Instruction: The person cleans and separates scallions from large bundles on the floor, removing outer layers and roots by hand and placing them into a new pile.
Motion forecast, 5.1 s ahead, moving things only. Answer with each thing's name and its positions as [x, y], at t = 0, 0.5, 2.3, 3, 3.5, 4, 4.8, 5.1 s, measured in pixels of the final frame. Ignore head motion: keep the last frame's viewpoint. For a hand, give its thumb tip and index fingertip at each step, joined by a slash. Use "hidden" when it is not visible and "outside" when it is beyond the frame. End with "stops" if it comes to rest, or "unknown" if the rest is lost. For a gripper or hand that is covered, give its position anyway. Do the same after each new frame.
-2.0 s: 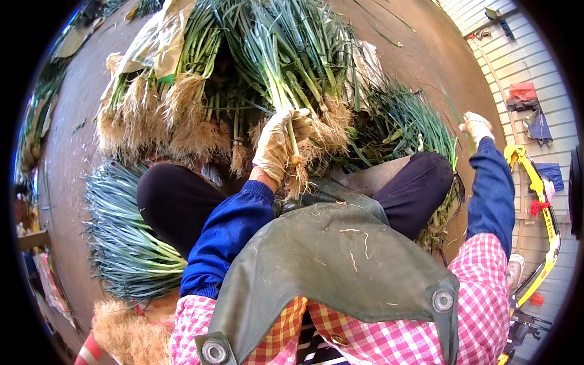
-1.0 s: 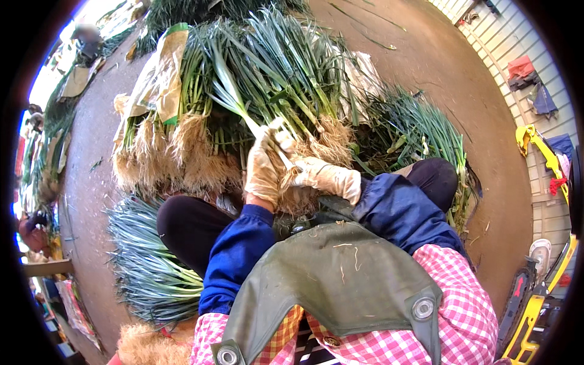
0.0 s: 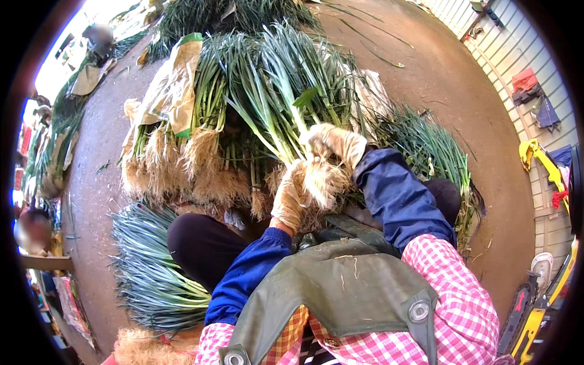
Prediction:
bunch of peeled scallions: [276, 139] [278, 142] [288, 142] [281, 147] [283, 143] [277, 139] [272, 144] [269, 144]
left hand: [299, 163]/[312, 160] [310, 173]/[314, 169] [301, 182]/[314, 179] [299, 189]/[313, 185] [293, 181]/[302, 181] [294, 171]/[303, 172] [297, 175]/[305, 172] [295, 178]/[302, 174]
right hand: [303, 138]/[307, 144] [296, 118]/[305, 123] [312, 160]/[307, 163] [305, 188]/[311, 186] [295, 191]/[293, 182] [319, 227]/[319, 226] [300, 198]/[301, 190] [293, 155]/[294, 166]

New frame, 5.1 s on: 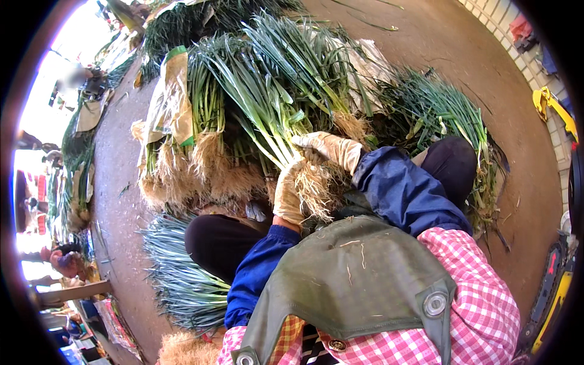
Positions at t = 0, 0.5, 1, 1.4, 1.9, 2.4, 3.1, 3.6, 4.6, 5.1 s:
bunch of peeled scallions: [271, 132] [270, 135] [285, 131] [288, 133] [295, 137] [289, 142] [282, 141] [289, 139] [254, 142] [249, 140]
single thin scallion: hidden hidden [310, 116] [337, 114] [308, 121] [328, 122] [307, 118] [321, 128] [484, 115] hidden
left hand: [303, 160]/[310, 155] [293, 162]/[303, 158] [314, 166]/[324, 164] [320, 167]/[328, 166] [335, 168]/[338, 168] [319, 169]/[321, 165] [324, 171]/[323, 169] [320, 163]/[324, 156] [267, 169]/[281, 161] [253, 182]/[271, 174]
right hand: [299, 138]/[303, 149] [316, 133]/[324, 137] [298, 117]/[294, 126] [327, 113]/[320, 120] [309, 124]/[305, 130] [343, 132]/[339, 140] [302, 138]/[311, 139] [331, 142]/[330, 152] [490, 132]/[493, 120] [275, 111]/[273, 133]

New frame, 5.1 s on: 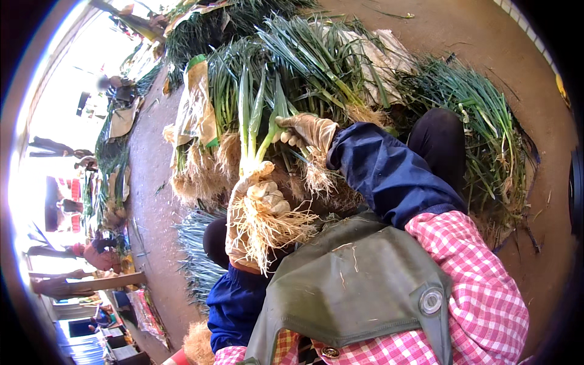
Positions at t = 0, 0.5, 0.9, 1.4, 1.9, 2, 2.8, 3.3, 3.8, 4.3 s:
bunch of peeled scallions: [252, 146] [186, 107] hidden [182, 135] [226, 161] [242, 146] [259, 140] [277, 136] [273, 143] [262, 140]
clump of unpeeled scallions: hidden [302, 123] [302, 123] [277, 108] [293, 69] [314, 77] [314, 80] [305, 95] [305, 95] hidden
left hand: [248, 182]/[264, 174] [223, 182]/[242, 168] [163, 136]/[186, 109] [205, 161]/[208, 146] [264, 165]/[272, 161] [282, 154]/[289, 148] [303, 156]/[309, 146] [322, 146]/[328, 145] [319, 151]/[323, 148] [304, 152]/[314, 146]
right hand: [280, 116]/[280, 137] [469, 20]/[455, 17] [334, 86]/[328, 84] [307, 128]/[300, 112] [319, 68]/[317, 66] [339, 76]/[342, 72] [343, 109]/[349, 107] [328, 162]/[327, 152] [315, 137]/[319, 143] [331, 122]/[339, 126]

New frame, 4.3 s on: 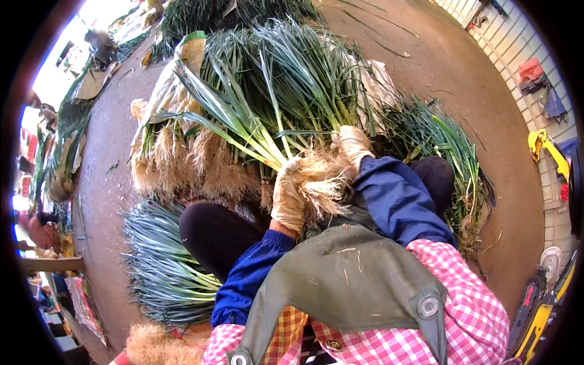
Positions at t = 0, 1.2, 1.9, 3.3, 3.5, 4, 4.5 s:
bunch of peeled scallions: [255, 139] [256, 147] [257, 144] [260, 143] [269, 147] [266, 146] [275, 138]
left hand: [298, 162]/[308, 158] [302, 171]/[310, 164] [300, 168]/[308, 164] [291, 152]/[300, 147] [292, 161]/[302, 156] [297, 162]/[305, 159] [302, 164]/[312, 154]
right hand: [321, 137]/[326, 143] [287, 112]/[287, 120] [297, 121]/[297, 123] [302, 169]/[302, 166] [306, 175]/[303, 172] [399, 154]/[396, 148] [330, 165]/[337, 162]

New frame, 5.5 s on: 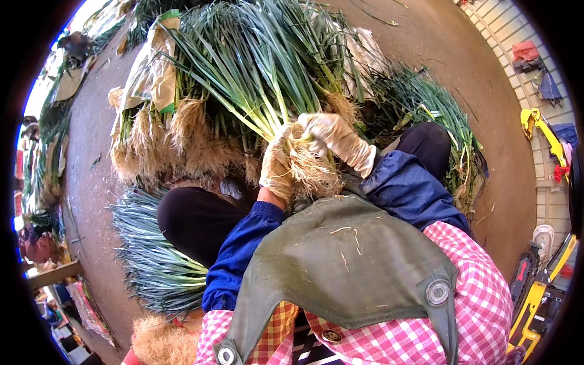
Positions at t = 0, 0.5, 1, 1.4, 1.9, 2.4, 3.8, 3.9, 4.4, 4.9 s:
bunch of peeled scallions: [258, 111] [255, 111] [244, 103] [243, 109] [236, 108] [248, 118] [259, 120] [259, 120] [259, 116] [266, 113]
single unpeeled scallion: hidden [320, 107] [342, 73] [282, 60] [262, 74] [292, 79] [283, 103] [281, 102] [305, 96] [314, 99]
left hand: [288, 128]/[297, 125] [282, 135]/[289, 132] [269, 132]/[281, 123] [277, 134]/[289, 125] [292, 142]/[301, 133] [278, 137]/[287, 129] [292, 144]/[291, 142] [292, 145]/[292, 144] [286, 141]/[288, 138] [295, 141]/[300, 138]
right hand: [308, 114]/[305, 127] [313, 140]/[330, 126] [333, 86]/[329, 85] [281, 71]/[285, 80] [262, 92]/[266, 93] [285, 91]/[281, 91] [279, 118]/[283, 119] [281, 120]/[289, 118] [298, 103]/[301, 115] [321, 117]/[330, 118]

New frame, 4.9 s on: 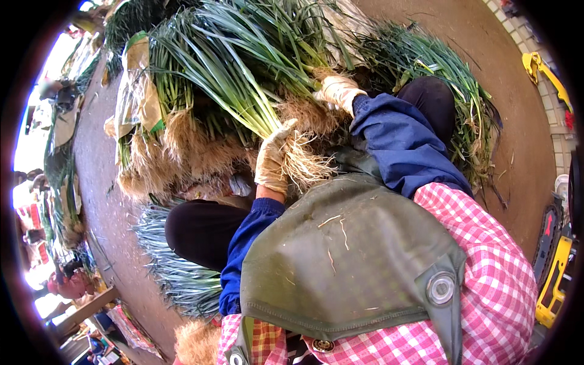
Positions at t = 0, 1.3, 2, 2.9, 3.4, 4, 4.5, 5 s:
bunch of peeled scallions: [251, 105] [246, 111] [248, 106] [254, 107] [253, 109] [251, 109] [253, 107] [270, 93]
wilted scallion leaf: hidden [205, 117] [206, 115] [221, 114] [222, 115] [224, 107] [214, 7] outside
left hand: [287, 126]/[292, 122] [277, 128]/[284, 127] [270, 128]/[281, 121] [277, 130]/[285, 121] [283, 129]/[291, 126] [292, 129]/[294, 128] [294, 129]/[298, 131] [297, 125]/[299, 123]
right hand: [312, 94]/[323, 93] [287, 105]/[296, 106] [265, 95]/[267, 103] [279, 131]/[282, 124] [277, 151]/[277, 148] [230, 87]/[219, 77] outside [497, 4]/[499, 6]

